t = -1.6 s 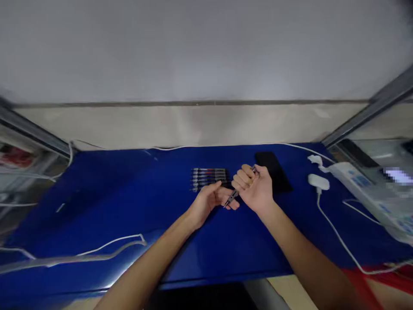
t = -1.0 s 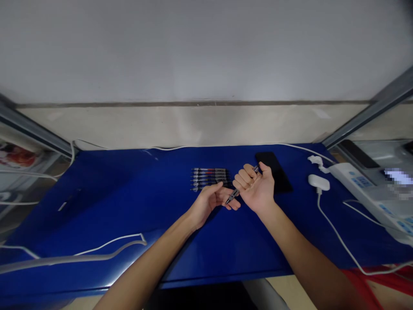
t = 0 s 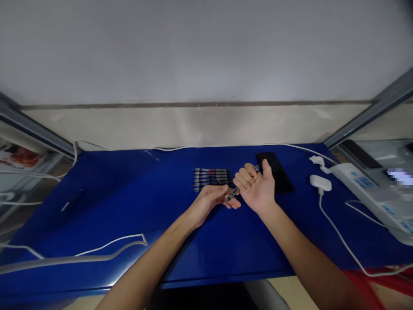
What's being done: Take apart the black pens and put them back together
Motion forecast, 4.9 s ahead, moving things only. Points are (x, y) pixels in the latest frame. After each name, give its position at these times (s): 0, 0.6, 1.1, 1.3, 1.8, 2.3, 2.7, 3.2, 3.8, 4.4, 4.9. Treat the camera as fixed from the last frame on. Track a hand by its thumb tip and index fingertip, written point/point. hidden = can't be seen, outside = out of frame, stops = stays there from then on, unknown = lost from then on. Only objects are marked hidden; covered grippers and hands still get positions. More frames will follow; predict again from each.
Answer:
black click pen: (241, 185) (202, 170) (175, 174) (173, 174) (169, 177) stops
black click pen: (203, 189) (203, 189) (203, 189) (203, 189) (203, 189) (203, 189) (212, 190) (211, 186) (211, 184) stops
left hand: (230, 185)/(240, 199) (192, 159)/(197, 163) (181, 161)/(181, 162) (176, 165)/(174, 166) (173, 165)/(170, 167) (212, 180)/(213, 179) (222, 199)/(218, 191) (217, 185)/(215, 183) (214, 179)/(212, 185) (215, 179)/(214, 181) (216, 180)/(214, 181)
right hand: (261, 157)/(258, 178) (223, 179)/(221, 192) (214, 190)/(217, 195) (216, 188)/(215, 190) (218, 189)/(216, 190) (219, 193)/(217, 189) (222, 196)/(221, 194) (222, 186)/(217, 185) (220, 185)/(215, 184) (222, 180)/(222, 170) (223, 180)/(221, 162)

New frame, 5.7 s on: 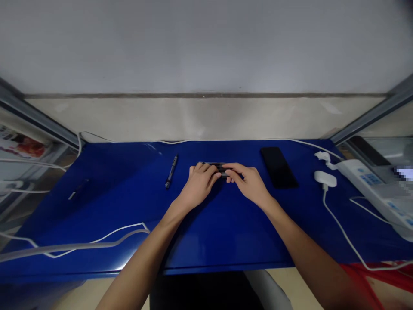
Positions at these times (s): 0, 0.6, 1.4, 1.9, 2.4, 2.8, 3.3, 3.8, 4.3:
black click pen: (220, 171) (218, 168) (212, 163) stops
pen top cap with clip: hidden hidden (241, 168) (233, 167) stops
left hand: (219, 173)/(219, 175) (214, 168)/(211, 174) (208, 162)/(201, 173) (214, 166)/(207, 176) (209, 163)/(204, 175) stops
right hand: (227, 172)/(221, 167) (230, 170)/(225, 162) (239, 164)/(240, 165) (231, 166)/(232, 174) stops

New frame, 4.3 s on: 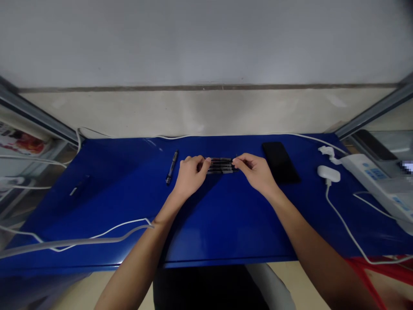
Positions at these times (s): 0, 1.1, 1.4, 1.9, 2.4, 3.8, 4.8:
pen top cap with clip: (235, 161) (245, 161) (247, 155) (235, 156) (231, 161) hidden hidden
left hand: (209, 159)/(203, 172) (211, 160)/(208, 170) (210, 160)/(207, 170) (208, 159)/(205, 170) (213, 162)/(211, 169) (226, 173)/(227, 167) (206, 153)/(206, 152)
right hand: (234, 159)/(234, 166) (241, 161)/(247, 161) (247, 158)/(249, 160) (240, 156)/(238, 153) (233, 162)/(231, 159) (231, 162)/(238, 181) (226, 170)/(222, 158)

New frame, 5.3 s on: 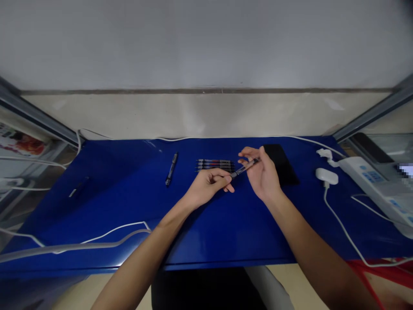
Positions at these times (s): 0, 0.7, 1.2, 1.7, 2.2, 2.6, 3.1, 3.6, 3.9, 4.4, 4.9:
black click pen: (239, 171) (243, 175) (243, 175) (243, 174) (243, 174) (243, 174) (245, 173) (244, 174) (245, 174) (228, 163) (206, 165)
left hand: (233, 178)/(232, 180) (227, 167)/(241, 184) (219, 163)/(241, 183) (217, 163)/(241, 183) (217, 163)/(241, 183) (217, 163)/(242, 184) (219, 164)/(243, 184) (219, 164)/(243, 185) (220, 165)/(243, 185) (219, 164)/(221, 166) (205, 155)/(206, 153)
right hand: (262, 145)/(249, 153) (261, 150)/(264, 167) (262, 150)/(264, 166) (263, 150)/(265, 167) (262, 151)/(265, 167) (262, 150)/(264, 166) (265, 149)/(265, 166) (263, 151)/(265, 167) (270, 147)/(265, 166) (254, 151)/(241, 159) (213, 187)/(217, 193)

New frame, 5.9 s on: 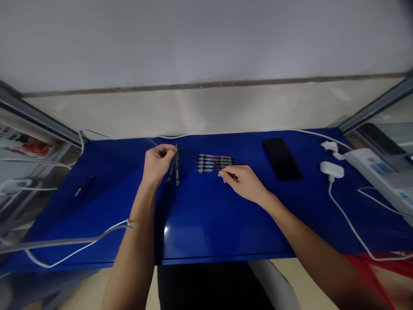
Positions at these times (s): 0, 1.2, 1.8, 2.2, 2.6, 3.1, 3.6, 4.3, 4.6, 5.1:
left hand: (175, 150)/(177, 151) (182, 165)/(175, 155) (181, 161)/(173, 157) (178, 161)/(170, 156) (179, 160)/(170, 157) (177, 161)/(170, 159) (177, 162)/(170, 159) (177, 161)/(169, 158) (176, 153)/(169, 151) (213, 171)/(214, 155)
right hand: (221, 173)/(220, 181) (219, 175)/(220, 183) (219, 176)/(219, 183) (220, 176)/(219, 182) (220, 176)/(219, 182) (220, 176)/(218, 182) (220, 177)/(218, 183) (225, 173)/(220, 157) stops

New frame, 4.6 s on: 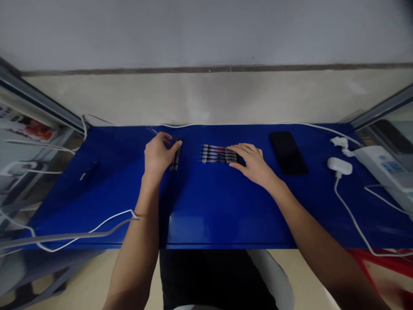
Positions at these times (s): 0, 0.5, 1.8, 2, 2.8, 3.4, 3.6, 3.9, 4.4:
black click pen: (218, 161) (218, 161) (220, 164) (221, 166) (225, 156) stops
left hand: (180, 142)/(173, 140) (218, 162)/(219, 146) (218, 168)/(217, 163) (219, 168)/(218, 166) (223, 157)/(225, 154) stops
right hand: (231, 162)/(226, 149) (231, 162)/(227, 149) (238, 154)/(234, 141) (236, 154)/(232, 146) (232, 160)/(227, 160) (232, 158)/(232, 152) (233, 157)/(232, 146) (232, 158)/(233, 135) (235, 156)/(234, 132)

